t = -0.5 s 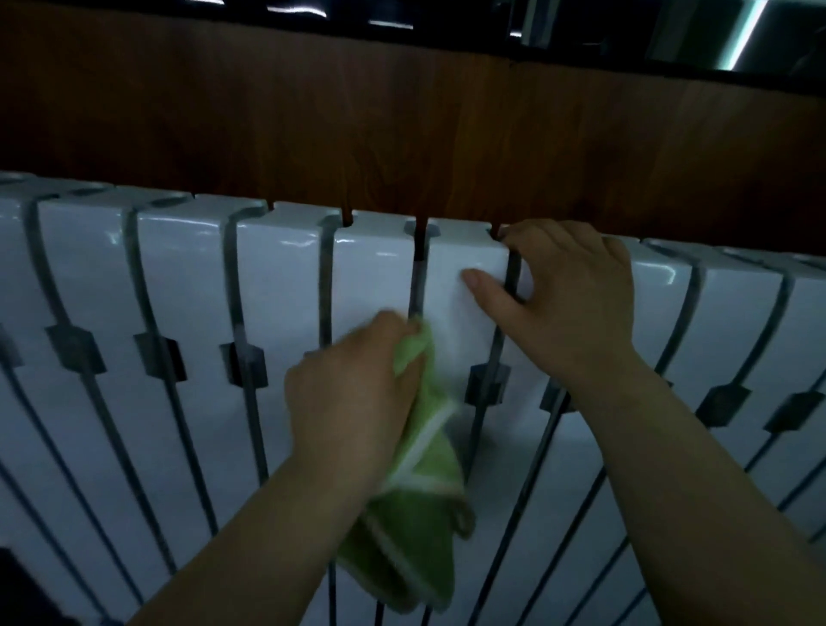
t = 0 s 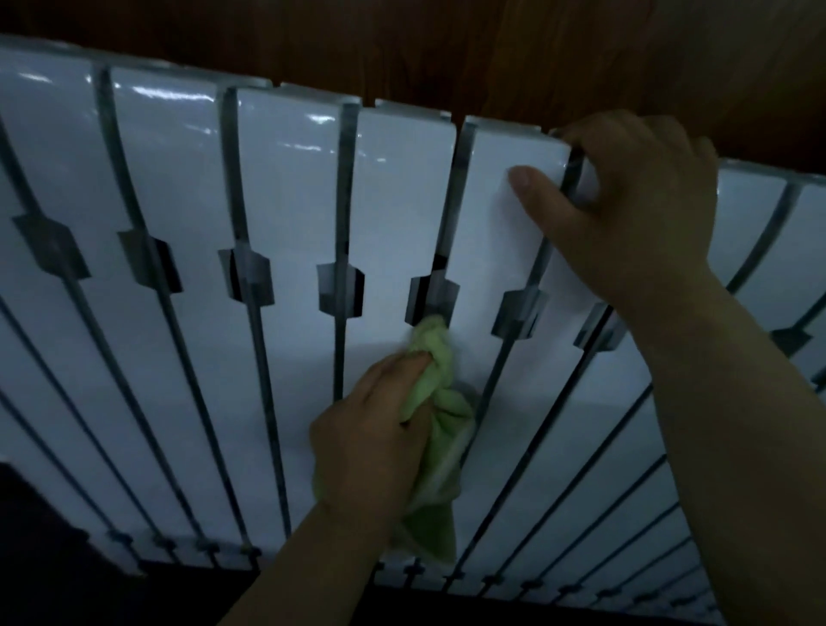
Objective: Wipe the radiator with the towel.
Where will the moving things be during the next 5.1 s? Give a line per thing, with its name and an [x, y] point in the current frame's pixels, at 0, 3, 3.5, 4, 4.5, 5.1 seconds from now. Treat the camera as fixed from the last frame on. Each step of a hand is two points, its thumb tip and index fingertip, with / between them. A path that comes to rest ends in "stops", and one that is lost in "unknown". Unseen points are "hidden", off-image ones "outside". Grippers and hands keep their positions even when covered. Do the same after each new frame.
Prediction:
green towel: [432, 439] hidden outside outside [336, 598] [335, 433]
right hand: [513, 156]/[560, 136] [433, 462]/[409, 433] [434, 465]/[409, 435] [436, 466]/[408, 436] [418, 463]/[398, 424] [417, 201]/[432, 110]

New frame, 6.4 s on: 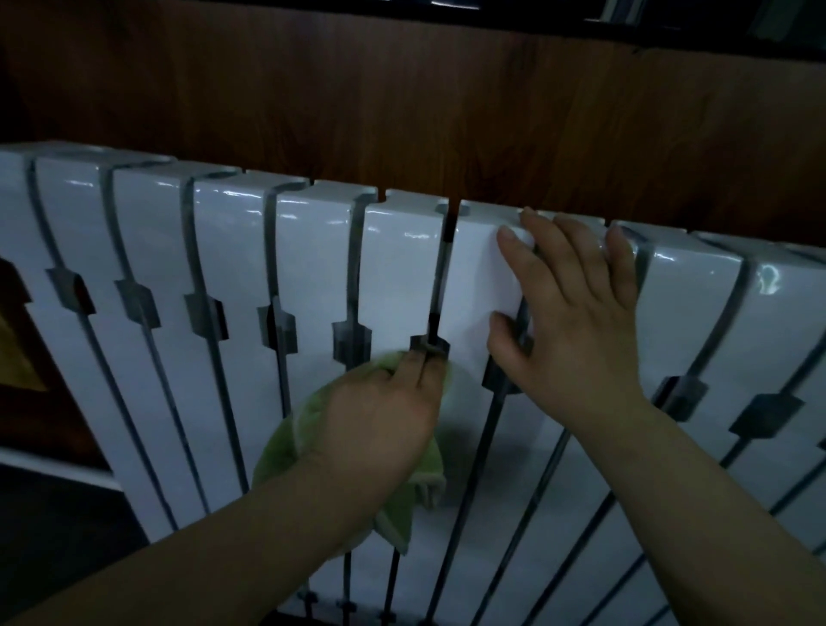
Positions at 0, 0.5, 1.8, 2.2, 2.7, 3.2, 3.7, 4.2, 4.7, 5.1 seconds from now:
green towel: [381, 465] [501, 484] [437, 372] [447, 412] [422, 441] [372, 495] [389, 519] [385, 601] outside outside
left hand: [417, 415]/[425, 369] [456, 359]/[476, 357] [436, 208]/[441, 218] [428, 276]/[437, 277] [418, 343]/[426, 346] [404, 441]/[396, 424] [404, 455]/[411, 440] [397, 556]/[394, 550] [375, 620]/[385, 619] [411, 592]/[403, 604]
right hand: [498, 304]/[511, 223] [494, 303]/[509, 222] [493, 300]/[509, 221] [492, 299]/[508, 222] [494, 299]/[509, 223] [493, 302]/[514, 225] [457, 431]/[450, 384] [436, 496]/[420, 453] stops

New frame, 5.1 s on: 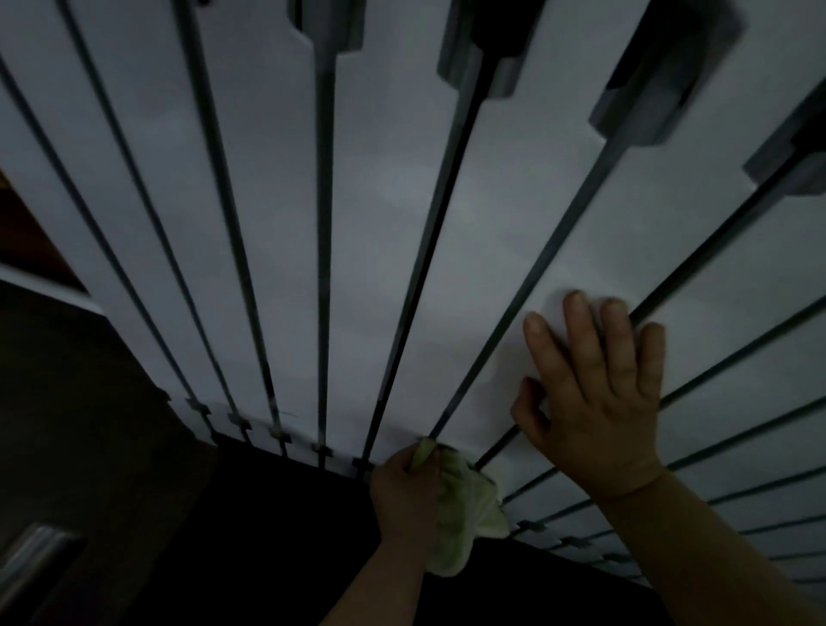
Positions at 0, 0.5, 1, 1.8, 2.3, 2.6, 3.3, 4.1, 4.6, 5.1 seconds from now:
green towel: [458, 506] [504, 433] [529, 164] [366, 210] [292, 185] [490, 259] [371, 214] [603, 250] [541, 188] outside
left hand: [449, 467]/[444, 480] [493, 342]/[531, 355] unknown
right hand: [530, 364]/[538, 303] [531, 365]/[550, 296] [759, 46]/outside outside outside outside outside outside outside outside

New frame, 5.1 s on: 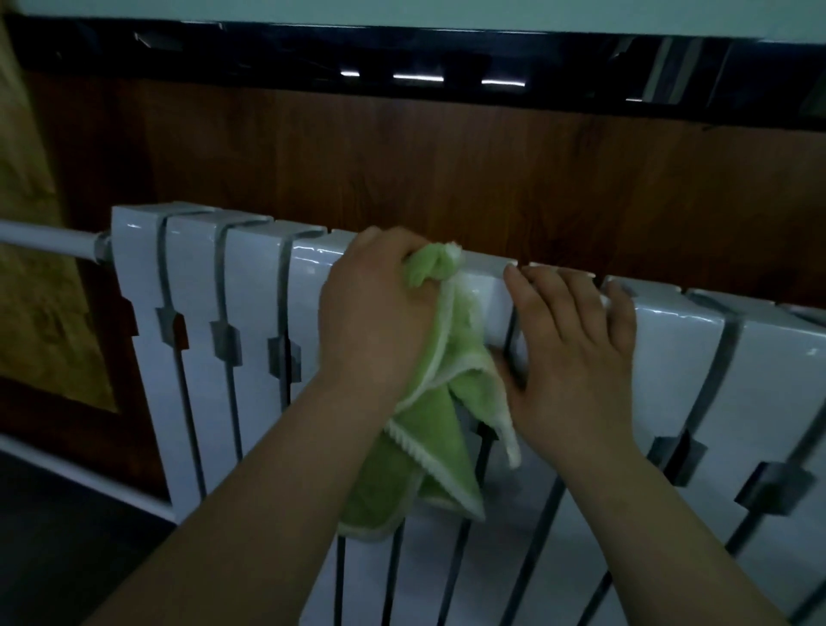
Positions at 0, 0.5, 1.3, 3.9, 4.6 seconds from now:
green towel: [432, 400] [424, 513] [400, 598] outside outside
left hand: [426, 257]/[437, 252] [414, 448]/[411, 420] [403, 530]/[403, 499] outside outside
right hand: [490, 333]/[517, 267] [489, 355]/[515, 285] [417, 514]/[417, 460] [425, 592]/[387, 555] [427, 592]/[392, 554]

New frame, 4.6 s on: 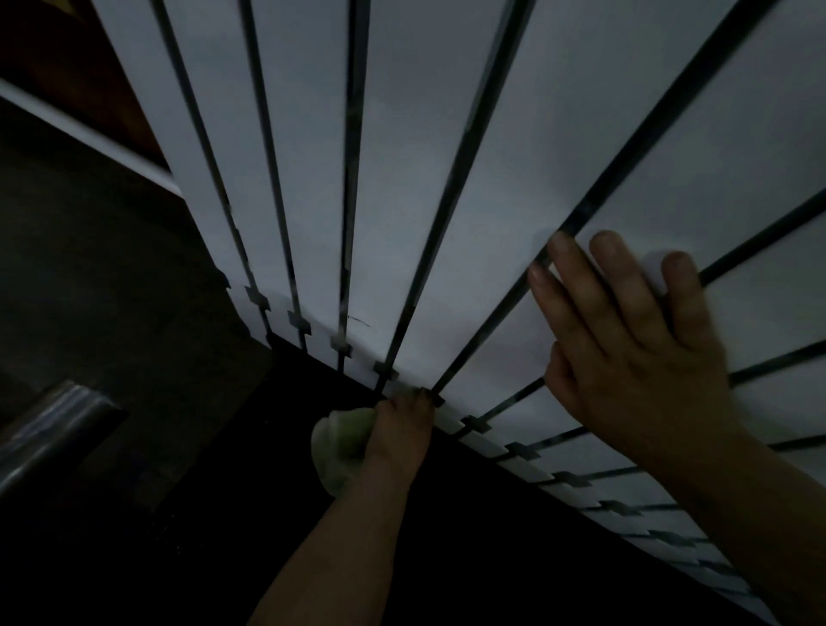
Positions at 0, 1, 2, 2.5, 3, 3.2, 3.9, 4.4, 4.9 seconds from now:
green towel: [343, 447] [543, 65] hidden hidden hidden hidden hidden hidden hidden
left hand: [413, 408]/[403, 368] outside unknown

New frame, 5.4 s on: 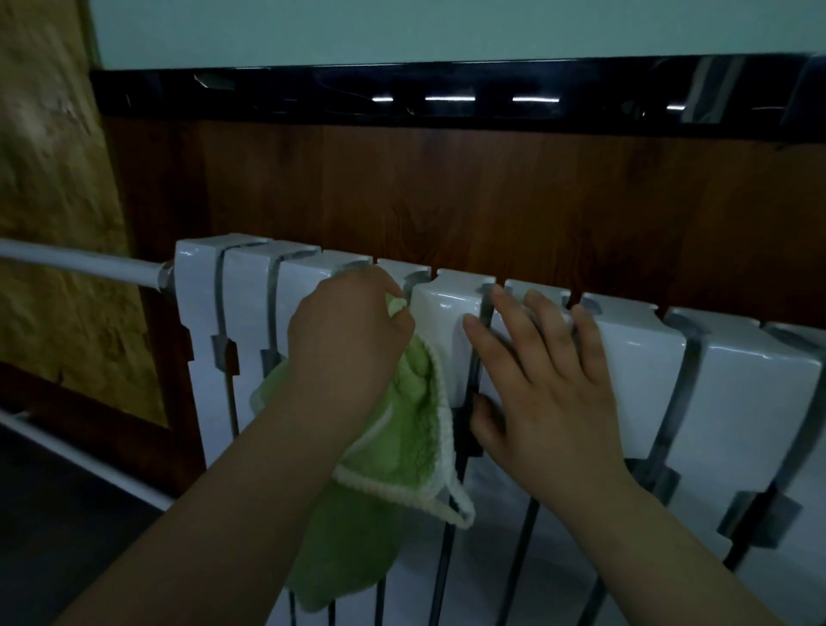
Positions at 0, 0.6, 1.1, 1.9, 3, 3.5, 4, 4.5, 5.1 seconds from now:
green towel: [377, 449] [392, 461] [395, 457] [404, 539] outside outside outside outside outside
left hand: [397, 285]/[392, 278] [397, 331]/[389, 314] [409, 322]/[415, 321] [395, 448]/[391, 421] [375, 572]/[380, 553] outside/[375, 609] outside outside outside
right hand: [482, 383]/[477, 306] [479, 384]/[478, 306] [474, 380]/[476, 306] [480, 381]/[480, 304] [402, 561]/[386, 513] outside/[386, 595] outside/[385, 601] outside/[385, 601] outside/[388, 595]

